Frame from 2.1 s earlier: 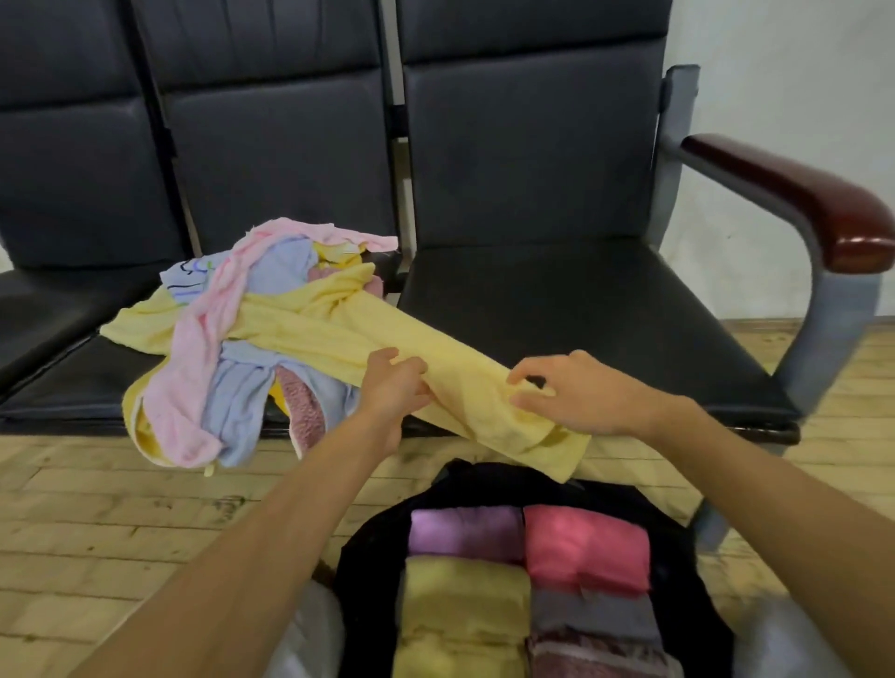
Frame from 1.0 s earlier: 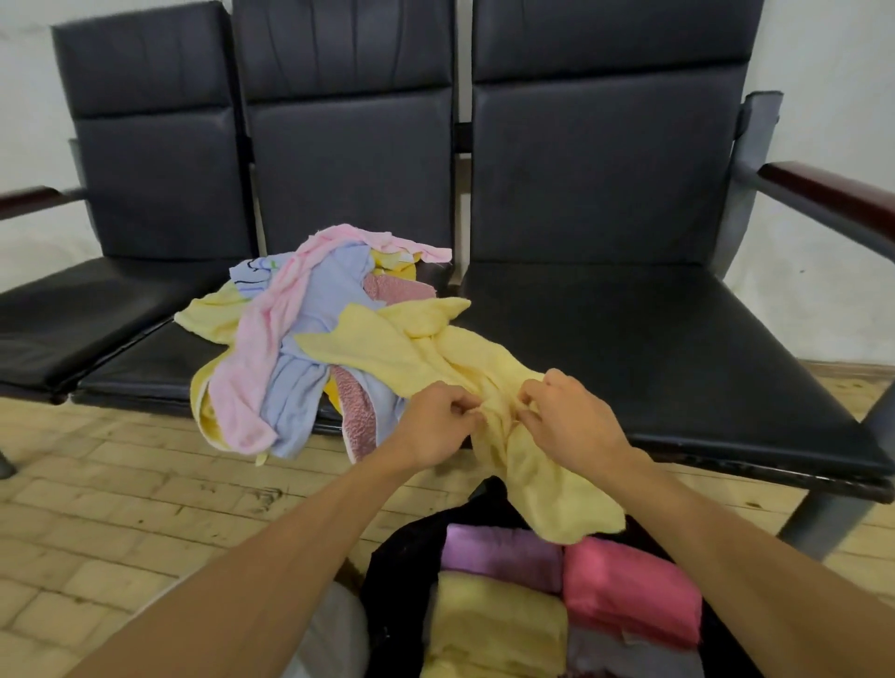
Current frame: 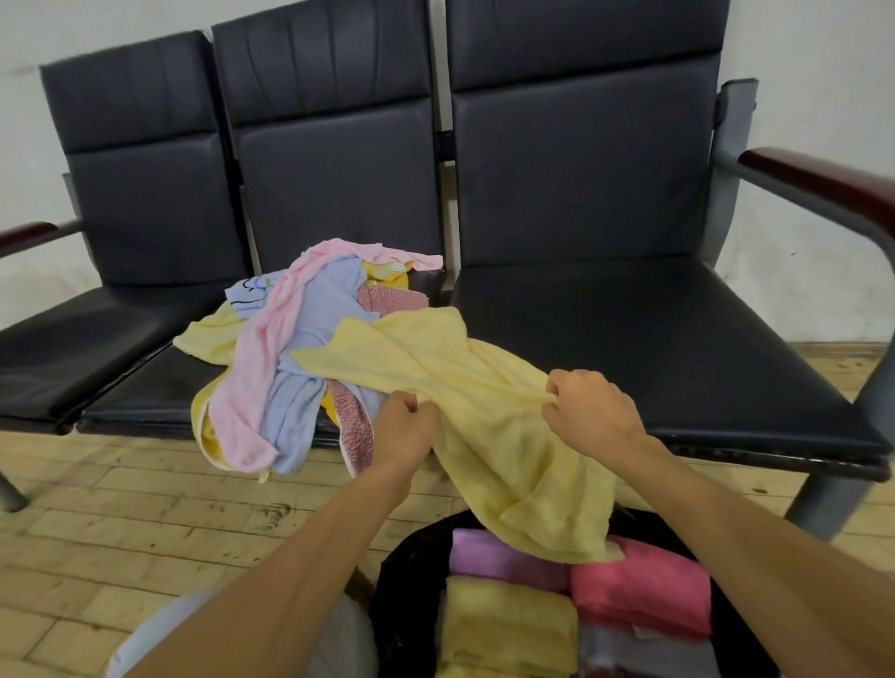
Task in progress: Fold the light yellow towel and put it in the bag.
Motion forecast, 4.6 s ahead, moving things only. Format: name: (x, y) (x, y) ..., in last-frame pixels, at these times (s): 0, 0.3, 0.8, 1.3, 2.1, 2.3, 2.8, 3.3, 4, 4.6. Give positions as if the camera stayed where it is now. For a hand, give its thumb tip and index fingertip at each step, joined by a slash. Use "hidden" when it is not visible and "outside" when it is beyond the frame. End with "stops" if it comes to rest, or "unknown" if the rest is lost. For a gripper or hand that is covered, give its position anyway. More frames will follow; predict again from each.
light yellow towel: (482, 419) (488, 427) (517, 471) (539, 471) (576, 501) (565, 502) (596, 488) (569, 482) (581, 466) (571, 484)
left hand: (428, 407)/(428, 414) (434, 410)/(443, 408) (438, 416)/(446, 409) (416, 392)/(426, 388) (391, 353)/(396, 376) (386, 349)/(373, 352) (410, 407)/(421, 402) (405, 375)/(421, 396) (377, 349)/(383, 342) (380, 347)/(390, 356)
right hand: (549, 396)/(555, 400) (562, 404)/(578, 407) (590, 438)/(582, 444) (735, 354)/(710, 342) (791, 381)/(792, 372) (783, 379)/(766, 354) (792, 389)/(782, 375) (733, 405)/(729, 419) (834, 338)/(814, 345) (813, 341)/(808, 341)

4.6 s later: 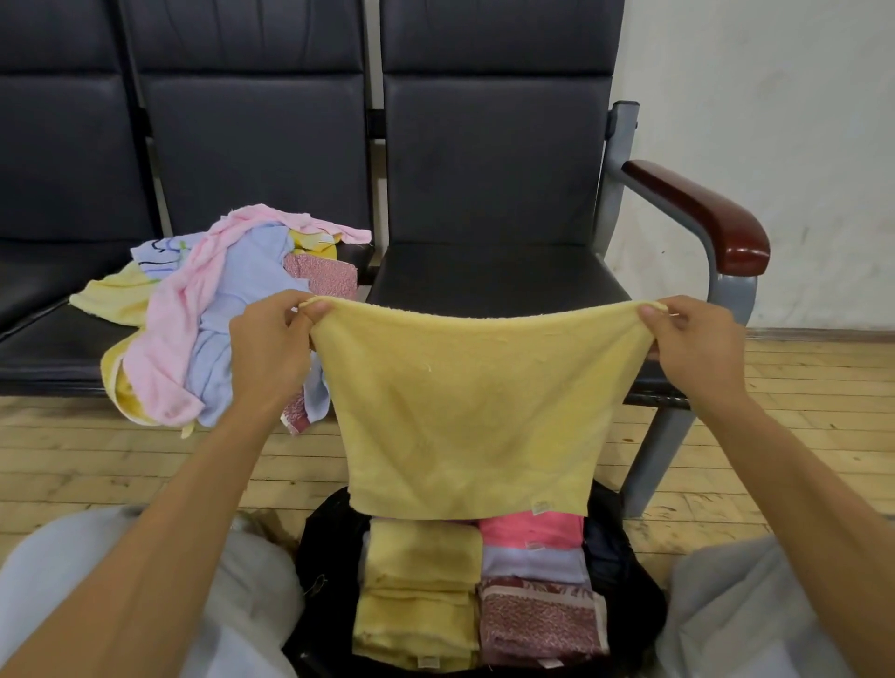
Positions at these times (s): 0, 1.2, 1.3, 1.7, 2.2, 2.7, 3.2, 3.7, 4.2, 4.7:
light yellow towel: (475, 408) (470, 412) (479, 412) (489, 367) (495, 339) (499, 321) (494, 323) (489, 350) (494, 355) (521, 353)
left hand: (317, 294)/(326, 304) (331, 307)/(326, 302) (335, 306)/(328, 304) (357, 253)/(358, 256) (394, 231)/(394, 233) (404, 279)/(402, 284) (400, 326)/(390, 325) (380, 373)/(372, 361) (396, 331)/(386, 339) (476, 259)/(467, 262)
right hand: (644, 299)/(644, 301) (644, 310)/(644, 305) (649, 302)/(648, 300) (642, 262)/(641, 258) (608, 225)/(603, 230) (617, 263)/(608, 265) (601, 335)/(611, 331) (611, 372)/(616, 361) (598, 334)/(607, 343) (599, 349)/(595, 353)

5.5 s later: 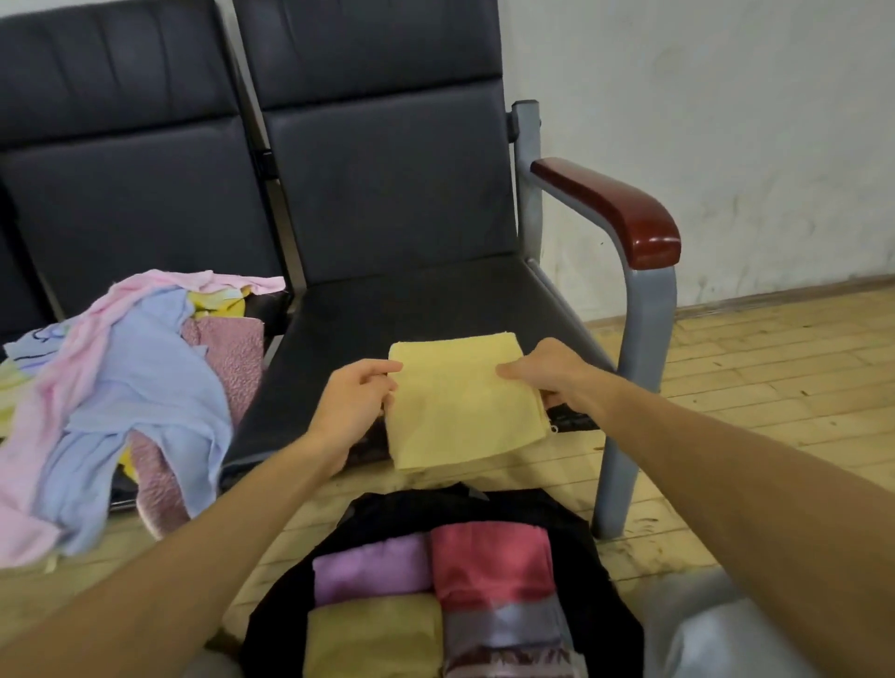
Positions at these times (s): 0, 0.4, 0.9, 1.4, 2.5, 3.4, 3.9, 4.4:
light yellow towel: (461, 398) (437, 386) (368, 419) (379, 491) (383, 503) outside outside outside
left hand: (385, 377)/(403, 362) (343, 410)/(365, 390) (308, 421)/(344, 432) (298, 468)/(318, 459) (316, 519)/(326, 502) outside outside (245, 562)/(259, 552)
right hand: (494, 365)/(514, 370) (436, 328)/(452, 316) (381, 337)/(368, 340) (432, 456)/(423, 458) (432, 493)/(424, 476) outside outside (335, 551)/(326, 566)

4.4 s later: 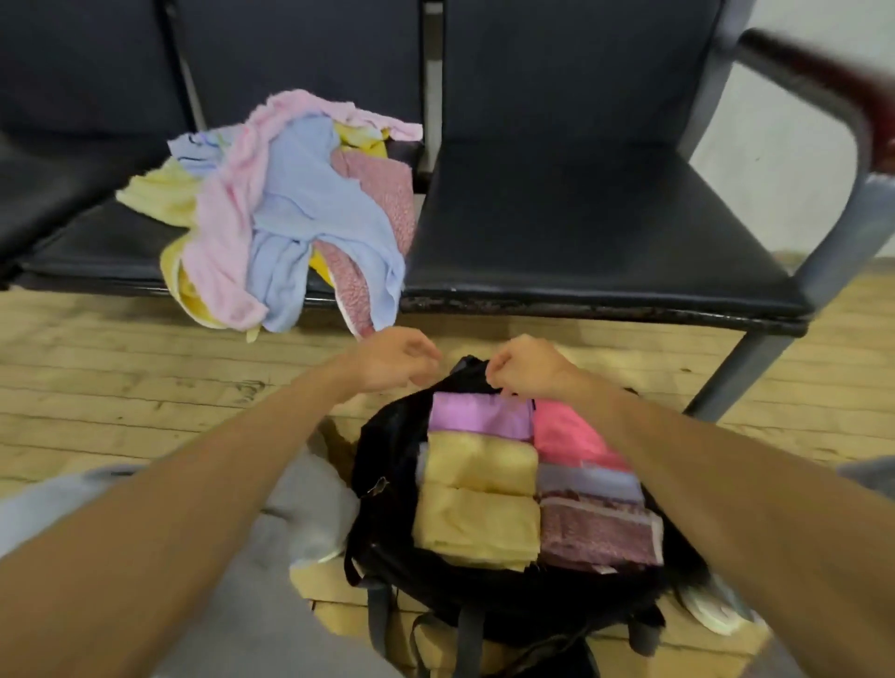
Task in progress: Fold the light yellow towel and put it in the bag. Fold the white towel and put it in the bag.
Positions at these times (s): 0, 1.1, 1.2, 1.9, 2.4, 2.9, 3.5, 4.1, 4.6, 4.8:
bluish-white striped towel: (315, 196) (356, 207) (363, 201) (441, 235) (486, 260) (450, 255) (449, 267) (474, 272) (541, 331) (553, 355)
left hand: (435, 364)/(443, 361) (324, 250)/(331, 241) (349, 235)/(353, 226) (459, 235)/(425, 227) (548, 288)/(551, 273) (459, 258)/(462, 255) (479, 299)/(487, 297) (451, 274)/(459, 268) (510, 285)/(498, 283) (525, 282)/(531, 285)
right hand: (498, 378)/(487, 388) (412, 158)/(403, 164) (425, 149)/(417, 152) (573, 237)/(559, 258) (619, 249)/(603, 245) (513, 267)/(515, 268) (506, 259)/(505, 260) (574, 221)/(562, 224) (657, 308)/(684, 318) (660, 292)/(679, 303)

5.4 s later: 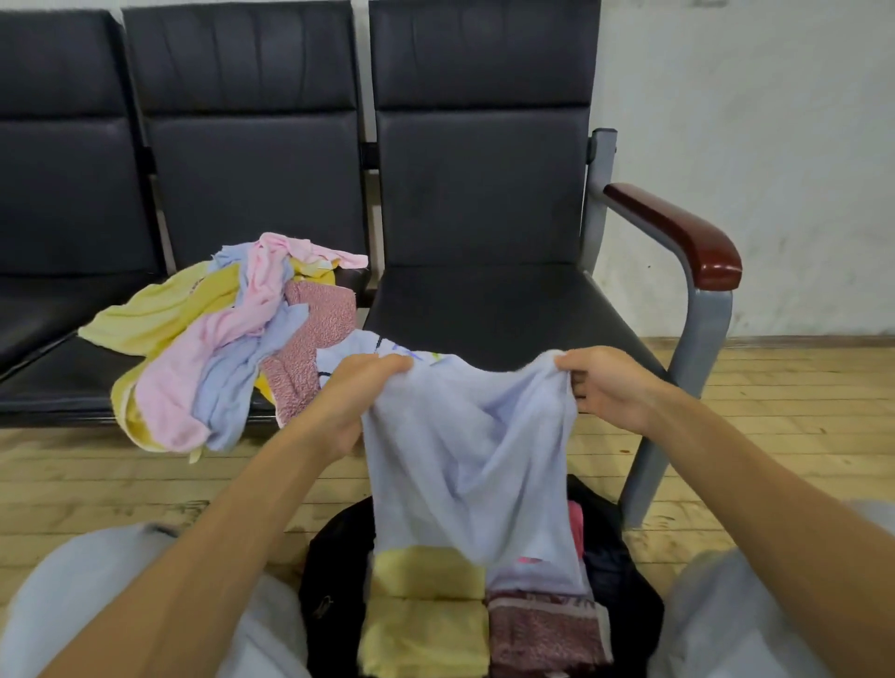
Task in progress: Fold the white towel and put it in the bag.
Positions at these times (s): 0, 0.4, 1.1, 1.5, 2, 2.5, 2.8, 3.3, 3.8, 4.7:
bluish-white striped towel: (473, 447) (488, 424) (494, 446) (485, 421) (480, 434) (473, 426) (472, 424) (468, 401) (475, 379) (491, 377)
left hand: (412, 358)/(417, 363) (348, 329)/(351, 339) (355, 327)/(347, 342) (319, 317)/(313, 303) (344, 329)/(329, 306) (327, 324)/(323, 316) (328, 323)/(328, 326) (337, 283)/(336, 281) (360, 269)/(359, 267) (399, 376)/(399, 365)
right hand: (551, 362)/(537, 368) (646, 328)/(630, 327) (645, 328)/(641, 314) (640, 318)/(634, 306) (621, 339)/(625, 316) (625, 333)/(631, 326) (622, 329)/(629, 330) (606, 306)/(612, 307) (592, 264)/(594, 262) (599, 365)/(574, 375)

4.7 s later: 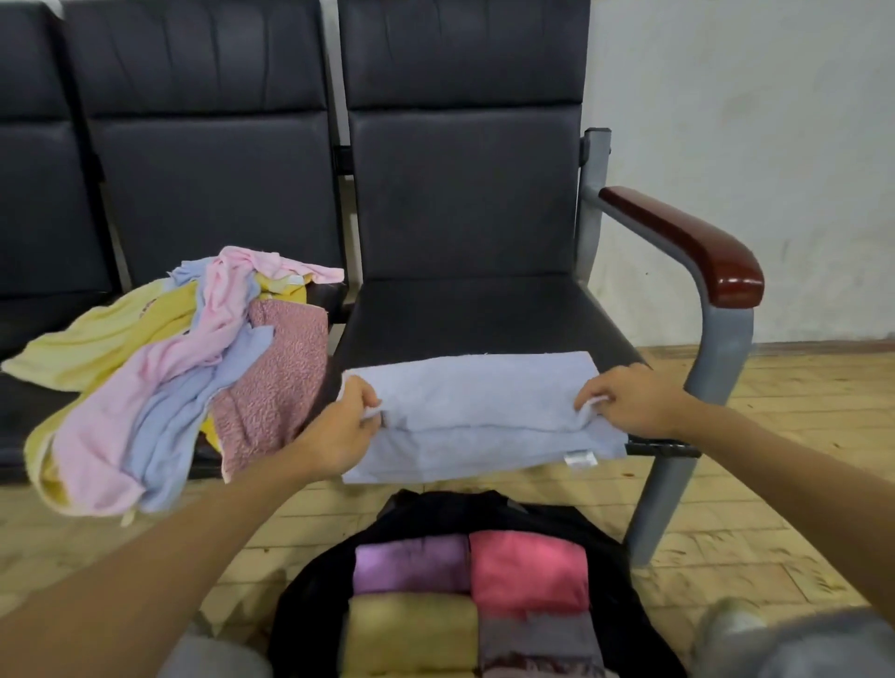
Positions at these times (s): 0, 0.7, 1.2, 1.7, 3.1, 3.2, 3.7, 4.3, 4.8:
bluish-white striped towel: (478, 415) (471, 386) (465, 391) (471, 397) (509, 408) (502, 409) (463, 395) (419, 371) (491, 375)
left hand: (370, 416)/(370, 403) (345, 364)/(358, 354) (349, 392)/(353, 387) (360, 403)/(353, 412) (466, 388)/(480, 371) (440, 410)/(445, 386) (413, 397)/(417, 421) (352, 352)/(365, 348) (420, 354)/(437, 351)
right hand: (603, 399)/(575, 410) (595, 341)/(585, 339) (584, 372)/(606, 403) (575, 396)/(588, 396) (534, 380)/(541, 385) (528, 393)/(537, 390) (466, 358)/(459, 346) (479, 332)/(459, 331) (564, 364)/(537, 343)

